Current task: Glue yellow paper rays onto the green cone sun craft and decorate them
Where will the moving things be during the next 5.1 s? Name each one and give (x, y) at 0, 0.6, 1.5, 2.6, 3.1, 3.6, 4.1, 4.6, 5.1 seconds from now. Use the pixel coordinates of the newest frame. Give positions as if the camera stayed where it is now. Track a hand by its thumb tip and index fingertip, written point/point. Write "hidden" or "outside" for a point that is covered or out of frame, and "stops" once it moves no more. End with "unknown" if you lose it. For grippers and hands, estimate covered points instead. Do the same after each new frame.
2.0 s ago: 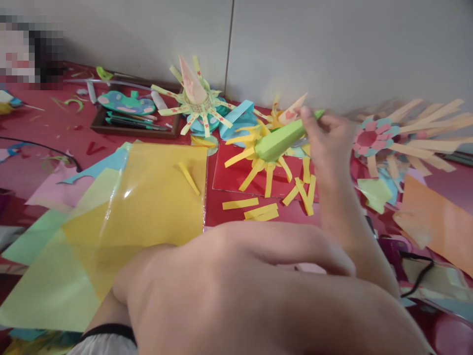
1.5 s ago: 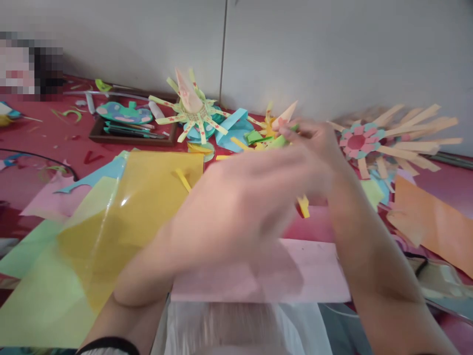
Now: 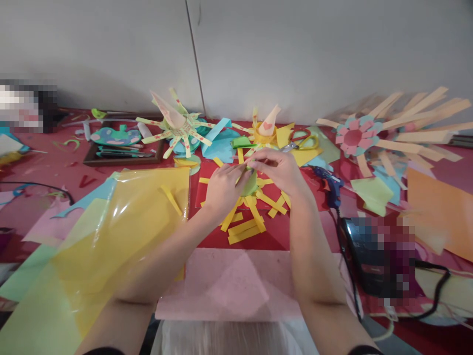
green cone sun craft with yellow rays: (250, 183) (249, 184) (239, 184) (238, 182) (236, 182) (261, 156) (239, 164) stops
left hand: (249, 170)/(248, 170) (247, 169)/(249, 172) (235, 160)/(238, 167) (238, 158)/(247, 161) (240, 158)/(247, 159) (219, 144)/(227, 142) (238, 166)/(234, 147) (235, 167)/(235, 152) (239, 172)/(237, 156)
right hand: (248, 163)/(246, 164) (248, 162)/(245, 162) (232, 169)/(233, 168) (238, 165)/(240, 176) (239, 164)/(241, 176) (307, 128)/(292, 143) (254, 146)/(249, 153) (261, 160)/(260, 161) (261, 159)/(261, 160)

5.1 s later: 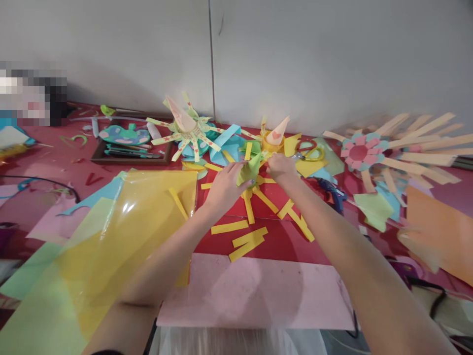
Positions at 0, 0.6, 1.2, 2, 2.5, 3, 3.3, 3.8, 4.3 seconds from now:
pink marker pen: hidden (311, 162) (351, 203) (340, 210) (341, 210) (358, 212) (279, 212) (275, 208) (277, 208)
left hand: (249, 180)/(248, 165) (253, 186)/(247, 159) (247, 176)/(246, 148) (251, 174)/(254, 143) (255, 169)/(256, 151) (238, 179)/(240, 163) (232, 195)/(233, 176) (240, 200)/(241, 181) (244, 214)/(239, 207)
right hand: (269, 167)/(268, 168) (315, 178)/(317, 176) (346, 192)/(347, 195) (332, 207)/(339, 206) (334, 207)/(343, 205) (354, 193)/(351, 194) (270, 202)/(275, 199) (273, 202)/(272, 201) (267, 200)/(271, 203)

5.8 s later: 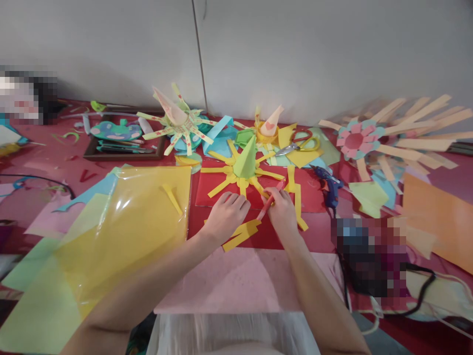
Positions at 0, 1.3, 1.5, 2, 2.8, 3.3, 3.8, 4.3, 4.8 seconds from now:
pink marker pen: (269, 202) (279, 185) (267, 185) (268, 183) (267, 183) (270, 187) (273, 195) (273, 186) (266, 187)
left hand: (240, 203)/(242, 208) (240, 204)/(244, 196) (241, 204)/(245, 195) (242, 205)/(245, 198) (242, 206)/(245, 198) (242, 203)/(244, 198) (248, 213)/(246, 218) (242, 207)/(245, 199) (242, 207)/(247, 199)
right hand: (265, 195)/(263, 192) (261, 174)/(259, 181) (250, 176)/(254, 187) (251, 174)/(255, 186) (250, 175)/(254, 186) (256, 176)/(255, 176) (269, 179)/(265, 173) (258, 173)/(256, 184) (249, 177)/(254, 188)

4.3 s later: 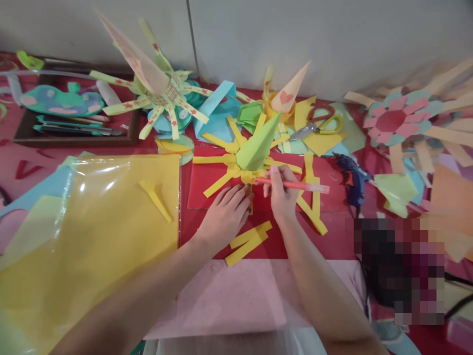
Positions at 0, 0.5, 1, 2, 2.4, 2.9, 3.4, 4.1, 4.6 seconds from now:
pink marker pen: (293, 184) (281, 184) (283, 185) (292, 177) (283, 189) (279, 186) (280, 186) stops
right hand: (272, 167)/(268, 181) (258, 171)/(264, 186) (258, 171)/(264, 186) (267, 169)/(270, 181) (258, 172)/(265, 186) (257, 173)/(265, 188) (257, 172)/(265, 188) (254, 177)/(262, 195) (258, 177)/(269, 193)

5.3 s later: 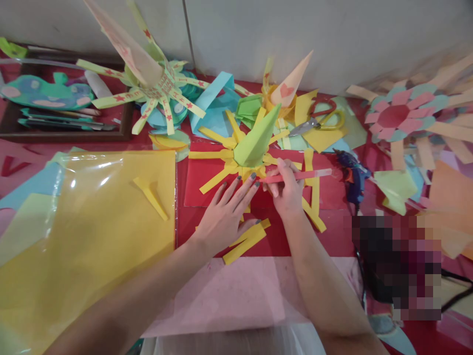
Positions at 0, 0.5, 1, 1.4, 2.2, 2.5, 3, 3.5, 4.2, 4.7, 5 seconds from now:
pink marker pen: (294, 177) (263, 202) (185, 211) stops
blue hot glue gun: (353, 173) (353, 173) (353, 173) (353, 173) (353, 173) (353, 173) (353, 173) (353, 169) (382, 156) (335, 161) (298, 170)
left hand: (256, 217)/(256, 186) (269, 250)/(258, 243) (270, 254)/(252, 251) (249, 235)/(246, 243) (269, 260)/(247, 264) (249, 211)/(240, 223) (252, 215)/(240, 226) (252, 214)/(238, 226) (255, 217)/(244, 227) (244, 183)/(245, 179) (241, 185)/(240, 169)
right hand: (280, 160)/(277, 180) (243, 193)/(235, 189) (222, 211)/(211, 209) (233, 197)/(222, 190) unknown

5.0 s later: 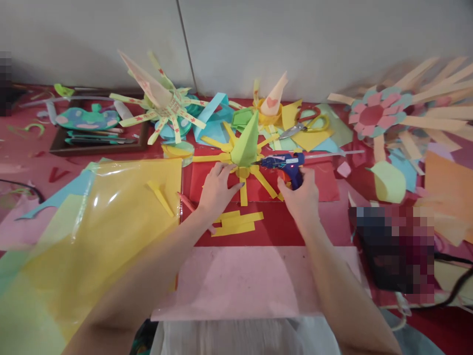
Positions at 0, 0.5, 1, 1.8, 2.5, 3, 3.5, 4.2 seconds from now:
blue hot glue gun: (287, 166) (280, 165) (278, 165) (276, 167) (276, 167) (275, 169) (287, 163) (292, 162)
left hand: (239, 182)/(237, 168) (239, 183)/(238, 172) (236, 186)/(240, 186) (236, 186)/(240, 186) (238, 185)/(241, 185) (240, 184)/(239, 185) (238, 183)/(241, 181) (238, 184)/(243, 167)

